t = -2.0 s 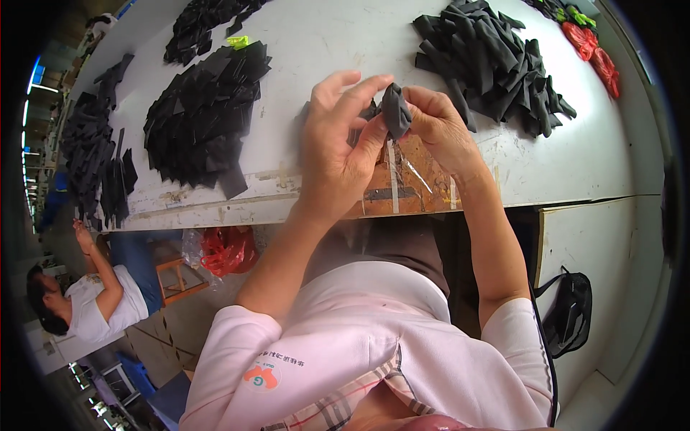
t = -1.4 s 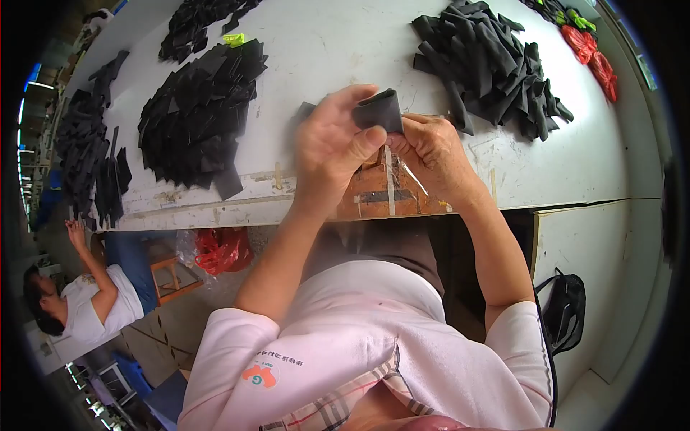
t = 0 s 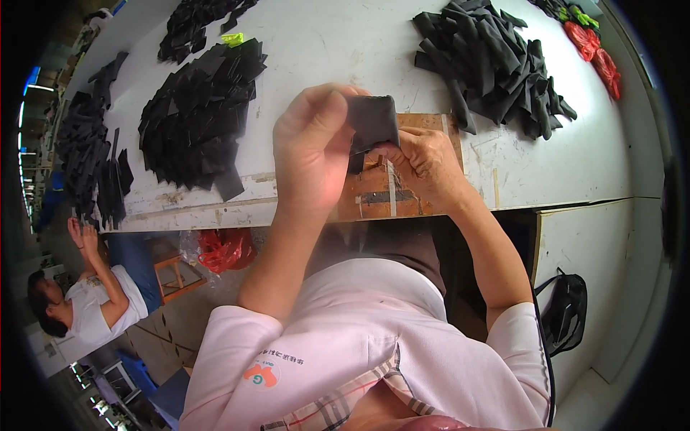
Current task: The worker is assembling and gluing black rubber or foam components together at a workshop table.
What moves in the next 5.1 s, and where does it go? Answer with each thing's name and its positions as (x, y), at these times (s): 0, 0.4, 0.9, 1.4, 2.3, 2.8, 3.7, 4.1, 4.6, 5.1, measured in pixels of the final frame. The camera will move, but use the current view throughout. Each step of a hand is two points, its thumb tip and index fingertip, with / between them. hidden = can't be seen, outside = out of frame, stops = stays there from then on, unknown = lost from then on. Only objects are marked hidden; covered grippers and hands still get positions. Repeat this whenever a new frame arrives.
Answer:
black fabric sleeve: (372, 121) (455, 40) hidden hidden hidden hidden (403, 37) stops
black fabric sleeve: hidden (363, 129) (345, 135) (340, 167) (351, 176) (354, 175) (354, 182) (352, 184) (370, 183) (400, 154)
left hand: (327, 97)/(346, 92) (344, 111)/(330, 106) (303, 125)/(303, 121) (306, 174)/(324, 162) (339, 190)/(340, 183) (345, 191)/(347, 187) (347, 186)/(343, 182) (337, 186)/(338, 174) (371, 185)/(369, 164) (377, 150)/(384, 100)
right hand: (383, 153)/(396, 158) (451, 48)/(429, 76) (365, 183)/(366, 197) (325, 176)/(326, 176) (374, 189)/(364, 178) (365, 194)/(371, 189) (364, 185)/(364, 181) (362, 184)/(361, 190) (379, 173)/(383, 177) (420, 102)/(412, 130)

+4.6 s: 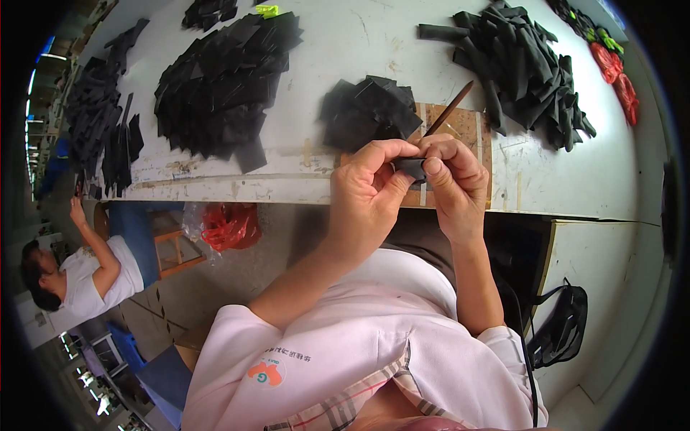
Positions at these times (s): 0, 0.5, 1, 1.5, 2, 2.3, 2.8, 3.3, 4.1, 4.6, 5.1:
black fabric sleeve: (410, 169) (472, 138) (433, 106) (451, 103) (452, 114) (425, 94) (446, 105) (428, 91) hidden hidden hidden
black fabric sleeve: hidden hidden hidden hidden hidden hidden hidden hidden (385, 117) (377, 138) (402, 139)
left hand: (412, 171)/(413, 149) (460, 130)/(462, 85) (408, 89)/(434, 82) (434, 105)/(437, 84) (441, 103)/(434, 76) (419, 102)/(417, 90) (459, 120)/(452, 111) (387, 64)/(407, 57) (370, 99)/(351, 84) (330, 127)/(330, 120) (355, 157)/(355, 156)
right hand: (425, 159)/(427, 165) (496, 94)/(479, 119) (452, 87)/(439, 113) (450, 86)/(441, 106) (456, 97)/(444, 117) (431, 134)/(458, 126) (436, 135)/(435, 139) (434, 123)/(453, 131) (510, 81)/(477, 94) (377, 152)/(369, 146) (385, 156)/(392, 156)

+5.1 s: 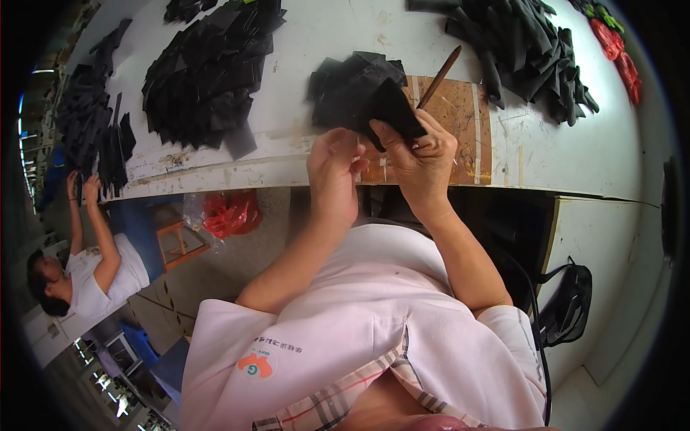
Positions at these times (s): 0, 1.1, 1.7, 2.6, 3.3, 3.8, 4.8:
black fabric sleeve: (394, 112) (390, 143) (388, 134) (418, 135) (454, 152) (408, 38) (451, 74)
left hand: (345, 134)/(346, 133) (388, 144)/(388, 144) (368, 141)/(361, 121) (402, 164)/(412, 118) (419, 82)/(468, 41) (386, 44)/(392, 43) (464, 86)/(453, 80)
right hand: (376, 131)/(384, 131) (391, 160)/(397, 141) (397, 142)/(398, 131) (438, 129)/(430, 133) (487, 57)/(477, 93) (439, 50)/(439, 79) (430, 110)/(440, 113)

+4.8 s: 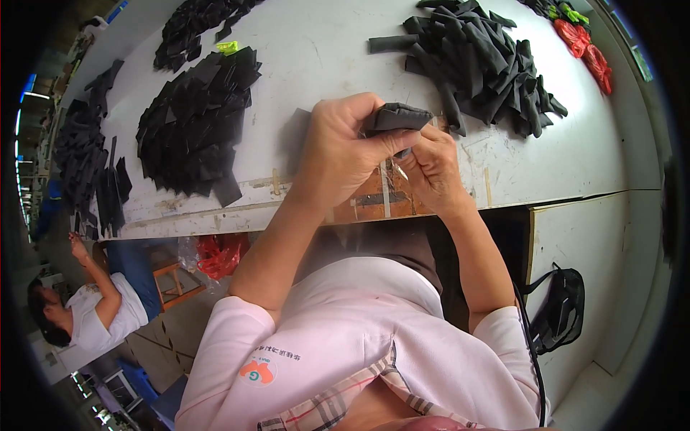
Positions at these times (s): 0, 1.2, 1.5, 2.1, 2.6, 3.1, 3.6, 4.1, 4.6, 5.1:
black fabric sleeve: (396, 119) (360, 125) hidden hidden hidden hidden hidden hidden hidden hidden
left hand: (404, 129)/(395, 125) (332, 110)/(340, 106) (325, 158)/(316, 139) (303, 170)/(310, 172) (293, 189)/(304, 182) (298, 190)/(308, 184) (299, 185)/(308, 180) (301, 186)/(308, 180) (304, 187)/(309, 181) (319, 185)/(317, 182)
right hand: (382, 153)/(392, 154) (370, 153)/(388, 157) (456, 47)/(426, 63) (339, 161)/(328, 170) (342, 159)/(332, 167) (343, 159)/(333, 166) (347, 158)/(334, 161) (342, 160)/(332, 166) (332, 169)/(326, 172) (324, 192)/(328, 183)

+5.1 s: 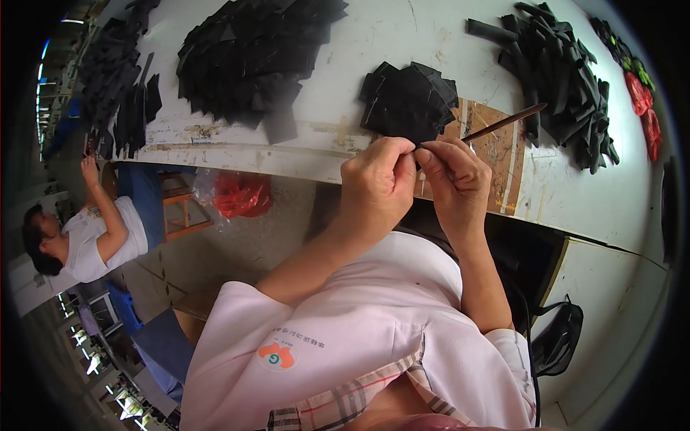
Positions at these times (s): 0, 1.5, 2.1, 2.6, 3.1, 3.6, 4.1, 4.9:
black fabric sleeve: (417, 153) (528, 135) (535, 131) (509, 119) (508, 105) (500, 118) (501, 118) (482, 107)
left hand: (408, 150)/(408, 146) (518, 116)/(521, 99) (514, 114)/(507, 89) (503, 113)/(507, 93) (520, 130)/(519, 118) (509, 129)/(513, 112) (520, 124)/(523, 115) (479, 78)/(485, 76)
right hand: (413, 159)/(419, 150) (553, 117)/(542, 129) (518, 96)/(506, 113) (515, 113)/(502, 121) (485, 134)/(487, 135) (476, 136)/(477, 138) (473, 137)/(470, 133) (471, 137)/(473, 140)

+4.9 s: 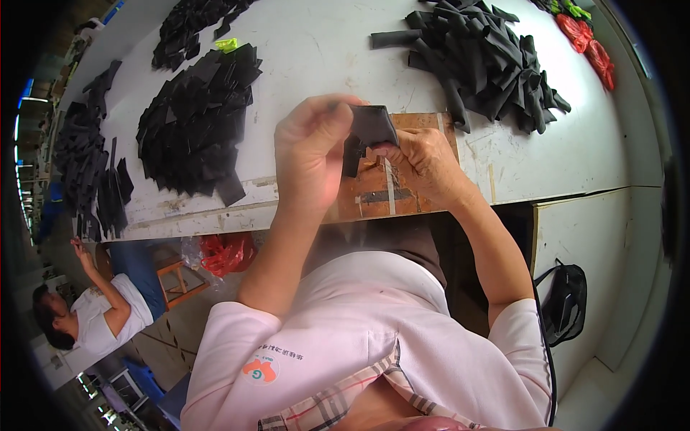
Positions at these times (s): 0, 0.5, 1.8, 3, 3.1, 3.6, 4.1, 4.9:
black fabric sleeve: hidden hidden (325, 164) (319, 180) (316, 191) (343, 213) (378, 170) (387, 135)
left hand: (342, 107)/(353, 100) (362, 157)/(345, 136) (294, 193)/(299, 179) (307, 189)/(303, 173) (307, 198)/(307, 178) (325, 219)/(338, 180) (373, 159)/(371, 146) (374, 137)/(371, 118)
right hand: (380, 153)/(385, 154) (465, 40)/(433, 59) (336, 149)/(326, 158) (329, 180)/(329, 174) (327, 184)/(330, 183) (348, 175)/(347, 182) (388, 153)/(395, 155) (391, 112)/(387, 137)

